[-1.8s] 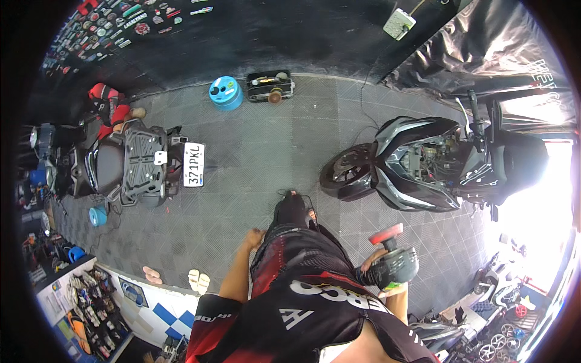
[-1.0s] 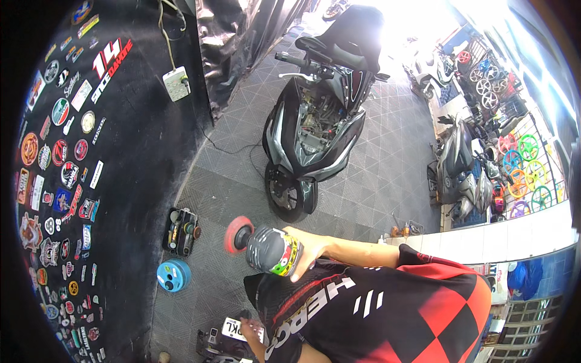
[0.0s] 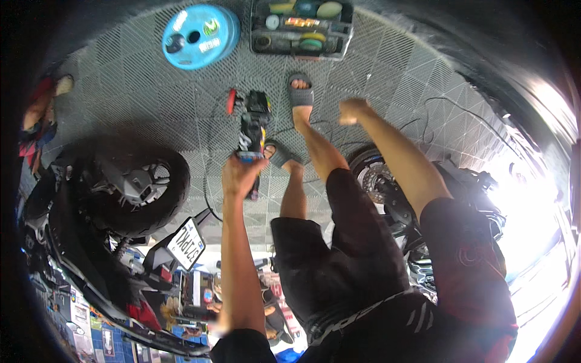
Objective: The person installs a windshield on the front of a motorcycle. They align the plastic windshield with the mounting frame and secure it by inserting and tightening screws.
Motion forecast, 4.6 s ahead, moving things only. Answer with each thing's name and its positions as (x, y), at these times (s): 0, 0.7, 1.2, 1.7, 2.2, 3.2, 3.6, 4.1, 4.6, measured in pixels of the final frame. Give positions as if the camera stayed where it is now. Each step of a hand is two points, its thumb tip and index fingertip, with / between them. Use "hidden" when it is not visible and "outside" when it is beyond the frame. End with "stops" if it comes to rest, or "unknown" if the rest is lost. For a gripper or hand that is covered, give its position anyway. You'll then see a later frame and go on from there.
electric polisher with red pad: (252, 136) (245, 98) (251, 92) stops
round brown polishing pad: (309, 58) (296, 81) (303, 41) (303, 41) hidden hidden hidden hidden hidden
left hand: (266, 160)/(252, 157) (244, 113)/(231, 102) (313, 191)/(299, 183) (294, 244)/(295, 237) (262, 265)/(263, 259) (179, 280)/(182, 275) (133, 285)/(135, 282) (121, 279)/(122, 273) (100, 251)/(96, 245)
right hand: (344, 122)/(347, 116) (305, 88)/(303, 77) (325, 121)/(322, 117) (365, 223)/(365, 217) (225, 321)/(222, 307) outside (106, 353)/(104, 354) (106, 315)/(104, 314) (131, 285)/(131, 280)

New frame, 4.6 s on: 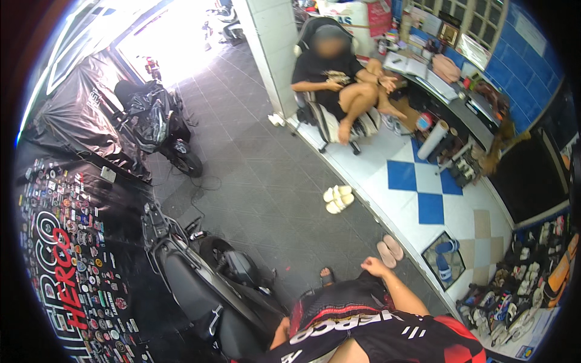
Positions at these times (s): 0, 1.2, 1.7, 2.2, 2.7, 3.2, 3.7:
black scooter handlebar with tinted windshield: hidden (137, 127) (137, 127) (138, 133) (140, 140) stops
left hand: (294, 316)/(295, 321) (207, 202)/(209, 207) (186, 129)/(187, 133) (200, 118)/(200, 123) (161, 92)/(156, 95) (158, 97)/(154, 100) (157, 97)/(154, 98)
right hand: (359, 266)/(363, 266) (233, 139)/(238, 141) (247, 133)/(250, 137) (238, 76)/(238, 80) (241, 74)/(242, 77) (232, 61)/(235, 63) (233, 71)/(234, 71)

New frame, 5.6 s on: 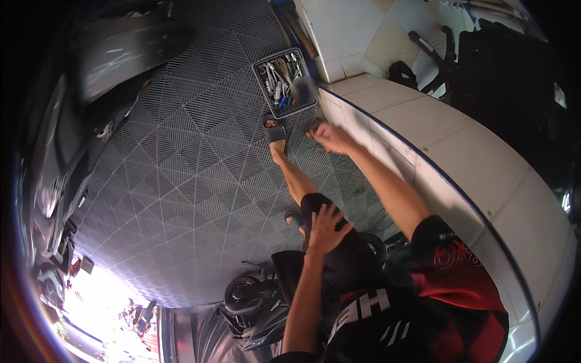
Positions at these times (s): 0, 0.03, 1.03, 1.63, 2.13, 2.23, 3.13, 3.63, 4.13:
small metal hex key: hidden hidden hidden (295, 61) (336, 223) (356, 258) hidden hidden hidden
left hand: (348, 226)/(338, 214) (352, 225)/(343, 217) (326, 203)/(328, 200) (305, 209)/(309, 212) (295, 247)/(289, 233) (287, 257)/(282, 243) (388, 248)/(383, 247) (413, 253)/(411, 245) (446, 247)/(445, 242)
right hand: (315, 143)/(320, 140) (321, 132)/(326, 130) (288, 62)/(291, 57) (293, 66)/(300, 62) (340, 226)/(347, 223) (356, 264)/(362, 264) (368, 301)/(361, 299) (356, 285)/(354, 284) (375, 278)/(373, 276)

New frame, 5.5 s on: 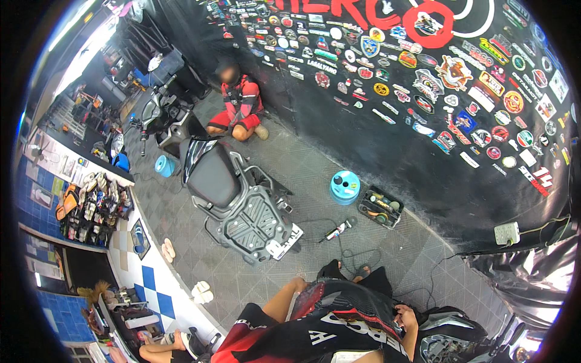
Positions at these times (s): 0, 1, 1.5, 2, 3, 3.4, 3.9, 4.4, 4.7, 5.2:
left hand: (310, 287)/(309, 284) (348, 279)/(337, 279) (438, 333)/(437, 329) outside outside (460, 362)/outside (462, 362)/outside outside outside outside
right hand: (399, 312)/(394, 310) (384, 345)/(386, 336) outside outside/(460, 362) outside/(464, 361) outside/(461, 360) outside/(464, 361) outside/(454, 362) outside outside

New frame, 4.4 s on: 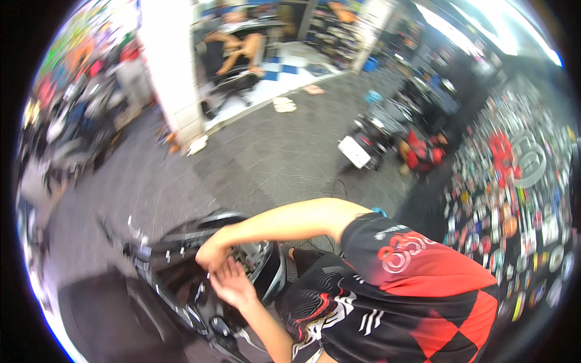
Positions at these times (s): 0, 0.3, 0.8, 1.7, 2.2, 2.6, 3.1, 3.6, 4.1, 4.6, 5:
left hand: (214, 272)/(221, 258) (197, 275)/(205, 266) (199, 270)/(203, 262) (198, 267)/(203, 254) (201, 266)/(207, 253) (200, 266)/(207, 253) (200, 270)/(206, 256) (202, 270)/(208, 255) (206, 266)/(212, 252) (205, 266)/(210, 252) (205, 273)/(208, 257)
right hand: (219, 268)/(221, 264) (198, 273)/(199, 267) (210, 278)/(207, 268) (211, 266)/(209, 254) (211, 268)/(206, 255) (212, 272)/(205, 257) (213, 272)/(207, 252) (214, 270)/(207, 253) (217, 268)/(207, 253) (215, 267)/(209, 255) (211, 271)/(209, 254)

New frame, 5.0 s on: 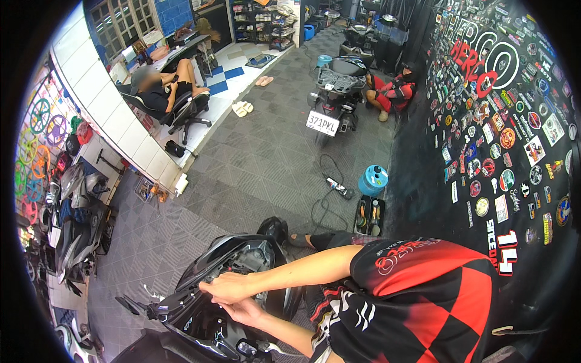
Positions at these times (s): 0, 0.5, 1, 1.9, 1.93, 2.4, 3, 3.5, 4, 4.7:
small metal hex key: hidden hidden hidden (211, 291) (210, 289) (216, 299) (294, 211) (302, 203) (308, 197) hidden
left hand: (215, 307)/(212, 292) (215, 302)/(213, 287) (214, 306)/(210, 293) (220, 305)/(217, 294) (220, 305)/(217, 293) (226, 309)/(219, 307) (223, 304)/(222, 312) (222, 308)/(227, 320) (225, 309)/(224, 317) (222, 306)/(219, 313)
right hand: (216, 304)/(209, 290) (214, 301)/(207, 287) (219, 297)/(211, 287) (218, 297)/(208, 289) (218, 294)/(209, 287) (219, 295)/(211, 294) (290, 208)/(294, 208) (325, 188)/(331, 186) (303, 194)/(309, 191) (322, 193)/(328, 194)

